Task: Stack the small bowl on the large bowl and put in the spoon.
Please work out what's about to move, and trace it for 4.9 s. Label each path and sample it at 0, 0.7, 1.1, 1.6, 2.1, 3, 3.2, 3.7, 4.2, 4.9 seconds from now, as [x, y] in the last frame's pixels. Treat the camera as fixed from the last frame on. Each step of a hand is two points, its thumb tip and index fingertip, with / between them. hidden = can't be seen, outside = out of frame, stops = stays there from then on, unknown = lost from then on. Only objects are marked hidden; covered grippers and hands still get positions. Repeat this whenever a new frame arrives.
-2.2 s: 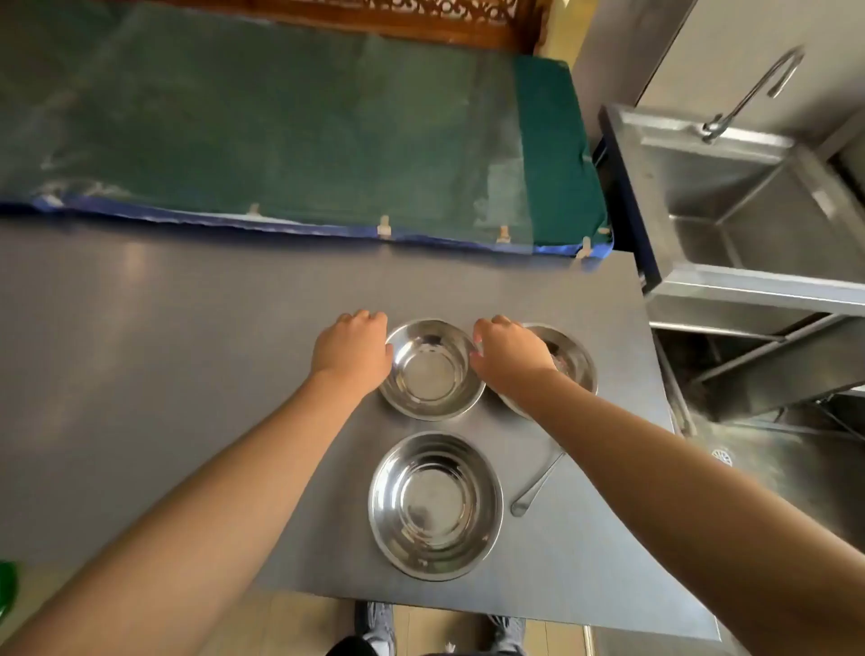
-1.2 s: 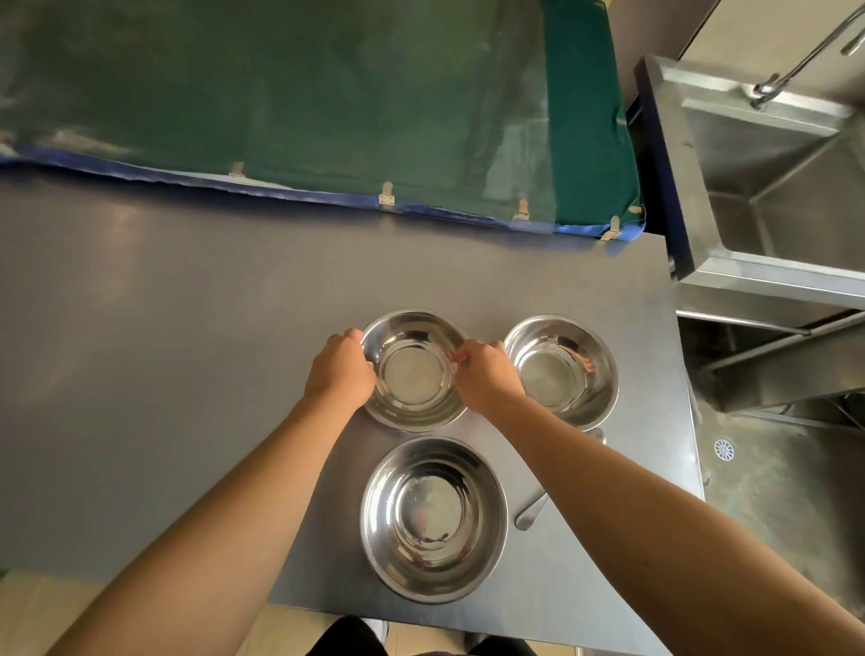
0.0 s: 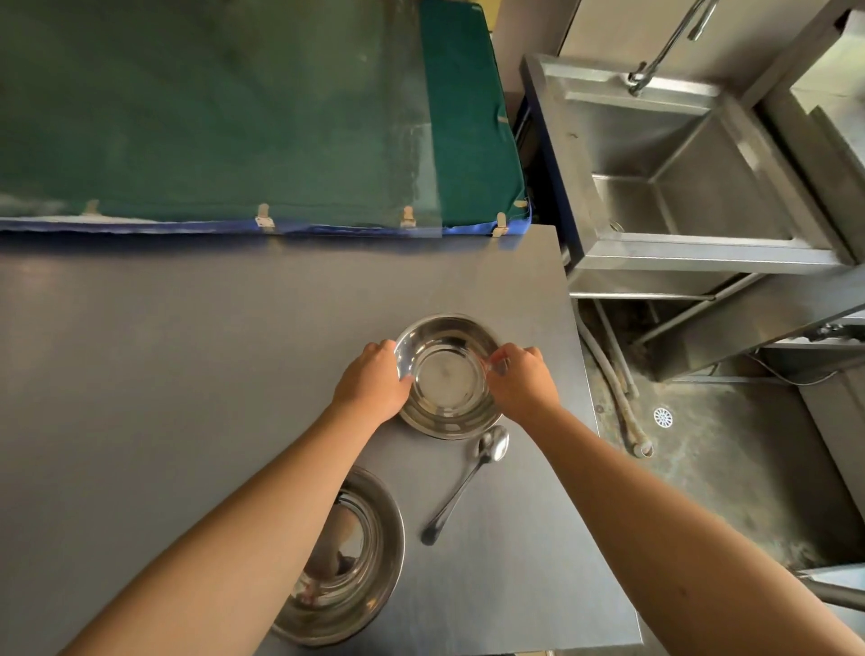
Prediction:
small steel bowl: [447, 375] [442, 384] [398, 418] [323, 538] [314, 559] [331, 513] [334, 505] [353, 452] stops
small steel bowl: [449, 383] [444, 390] [395, 430] [313, 567] [303, 585] hidden hidden hidden hidden hidden
large steel bowl: [328, 556] [328, 556] [328, 556] [328, 556] [328, 556] [340, 510] [343, 503] [361, 451] stops
steel spoon: [466, 482] [466, 482] [466, 482] [466, 482] [466, 482] [466, 482] [460, 490] [462, 480] [378, 465] [366, 464]
left hand: [409, 372]/[394, 355] [411, 377]/[396, 368] [357, 411]/[344, 394] [269, 535]/[254, 505] [262, 566]/[253, 531] [256, 529]/[255, 479] [250, 509]/[260, 455] [277, 470]/[297, 434] [286, 472]/[302, 440] [300, 472]/[293, 441]
right hand: [498, 370]/[493, 360] [485, 366]/[498, 363] [444, 393]/[459, 387] [385, 512]/[393, 487] [370, 539]/[380, 513] [415, 487]/[422, 465] [456, 489]/[465, 484] [467, 484]/[461, 492] [400, 475]/[402, 474] [386, 467]/[386, 468]

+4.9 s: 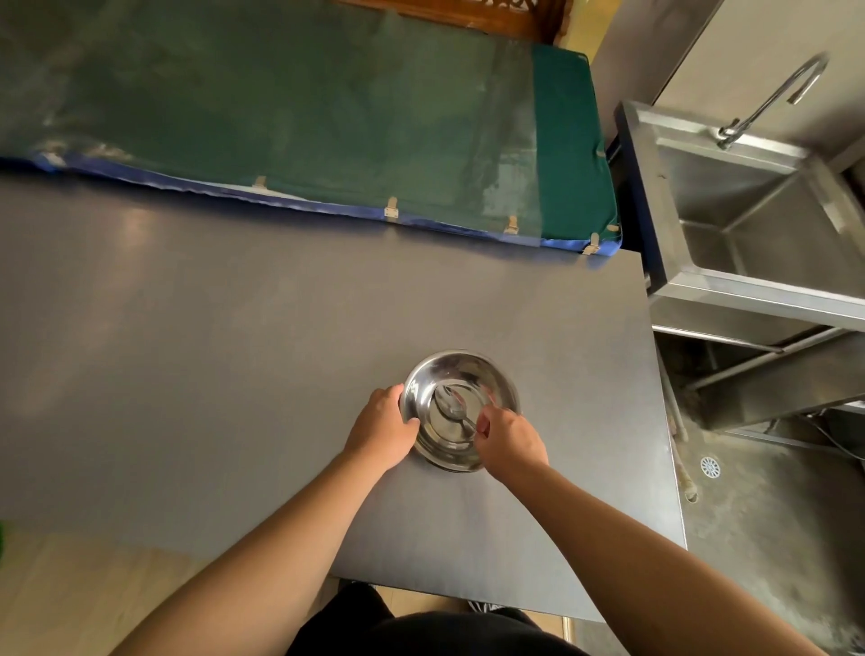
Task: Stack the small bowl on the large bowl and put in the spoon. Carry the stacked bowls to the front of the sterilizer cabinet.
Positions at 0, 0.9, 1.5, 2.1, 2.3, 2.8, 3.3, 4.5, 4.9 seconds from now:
small steel bowl: [459, 410] [472, 421] [753, 513] outside outside hidden hidden hidden hidden
large steel bowl: [459, 414] [469, 428] [715, 498] outside outside hidden hidden hidden hidden
steel spoon: [468, 422] [490, 445] [816, 594] outside hidden hidden hidden hidden hidden
left hand: [413, 417]/[406, 392] [427, 410]/[433, 397] [730, 454]/[750, 446] outside outside unknown
right hand: [483, 429]/[481, 431] [525, 438]/[524, 426] [840, 577]/[830, 556] outside unknown

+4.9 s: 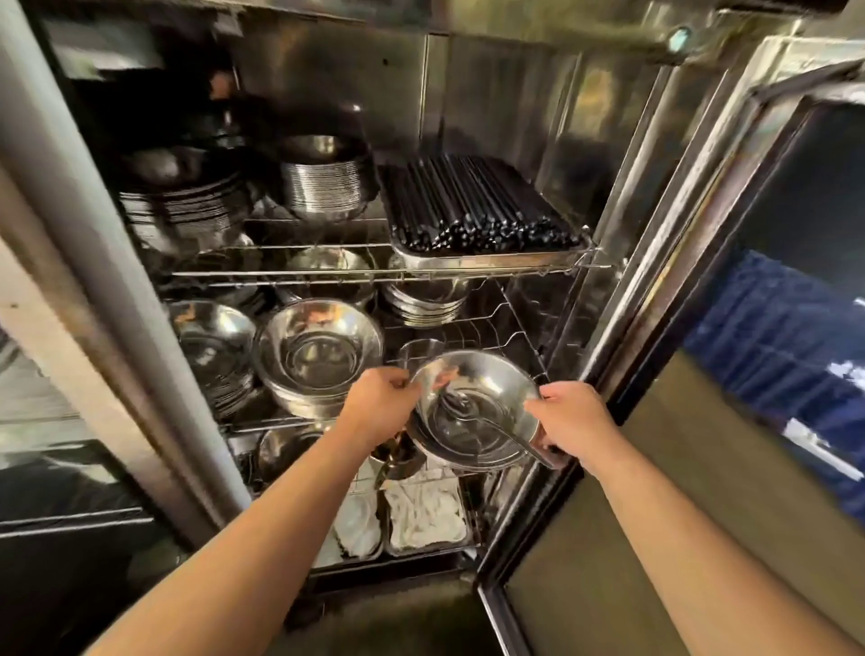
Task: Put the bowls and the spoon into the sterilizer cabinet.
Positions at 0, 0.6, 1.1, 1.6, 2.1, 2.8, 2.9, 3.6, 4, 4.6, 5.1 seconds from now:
small steel bowl: [473, 408] [477, 356] stops
large steel bowl: [473, 414] [478, 359] [482, 354] [481, 353] hidden hidden hidden hidden hidden hidden hidden
steel spoon: [499, 427] [493, 372] [492, 363] [486, 357] [482, 358] [453, 415] [452, 435] hidden hidden hidden hidden
left hand: [424, 380]/[408, 406] [438, 343]/[434, 354] [453, 335]/[449, 338] [447, 366]/[429, 340] [396, 450]/[380, 402] [388, 458]/[379, 403] [382, 455]/[379, 403] [382, 464]/[375, 405] [384, 464]/[376, 404] [392, 463]/[378, 402] [434, 423]/[411, 389]
right hand: [531, 400]/[543, 424] [512, 351]/[520, 360] [511, 349]/[518, 355] [501, 353]/[518, 343] [493, 372]/[484, 358] [477, 425]/[463, 415] [473, 447]/[460, 436] [423, 459]/[427, 456] [400, 449]/[408, 447] [408, 457]/[408, 444] [482, 397]/[488, 377]

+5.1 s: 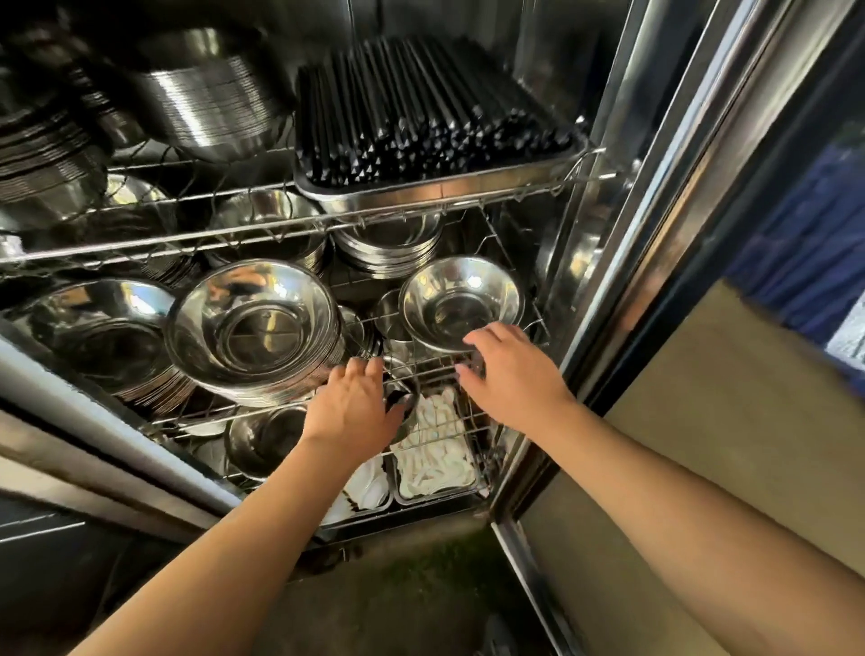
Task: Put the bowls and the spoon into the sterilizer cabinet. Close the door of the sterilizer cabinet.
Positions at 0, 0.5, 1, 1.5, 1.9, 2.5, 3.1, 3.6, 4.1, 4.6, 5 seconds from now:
small steel bowl: [461, 304] [458, 306] [453, 310] [425, 322] [414, 326] stops
steel-framed glass cabinet door: [737, 419] [737, 419] [737, 419] [737, 419] [737, 419] [737, 419] [737, 419] outside outside outside outside
left hand: [405, 399]/[377, 359] [453, 354]/[415, 307] [449, 362]/[406, 315] [423, 374]/[376, 331] [410, 375]/[372, 340] [437, 404]/[420, 367] outside unknown
right hand: [459, 364]/[467, 337] [467, 351]/[505, 294] [464, 358]/[503, 298] [437, 372]/[472, 310] [427, 375]/[460, 311] [491, 391]/[508, 346] outside unknown

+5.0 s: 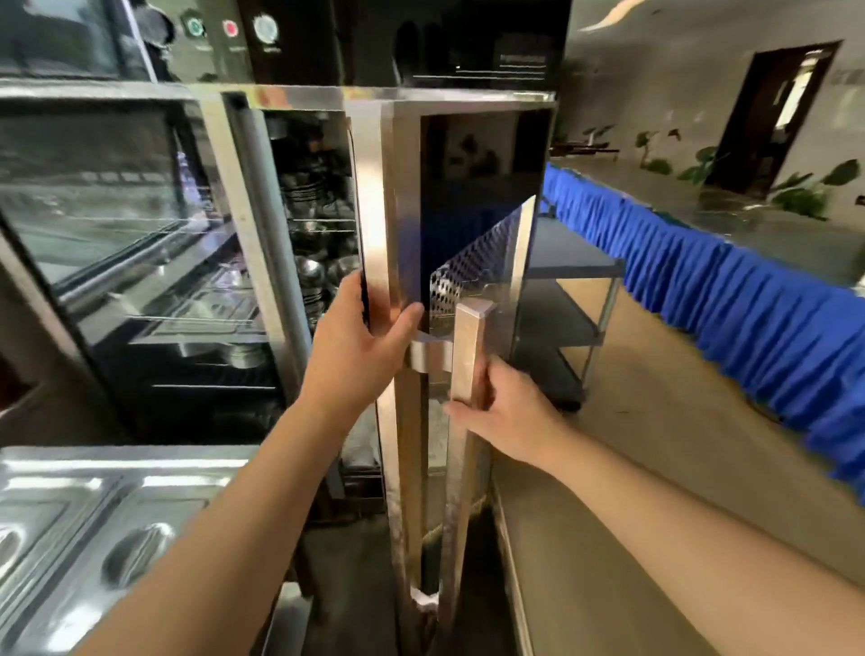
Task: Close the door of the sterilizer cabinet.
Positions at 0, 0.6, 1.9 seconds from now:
steel-framed glass cabinet door: [453, 358] [417, 306] [424, 268]
left hand: [419, 306]/[398, 297] [284, 257]/[264, 255] [273, 285]/[251, 242]
right hand: [443, 406]/[456, 378] [301, 361]/[317, 365] [269, 281]/[276, 281]

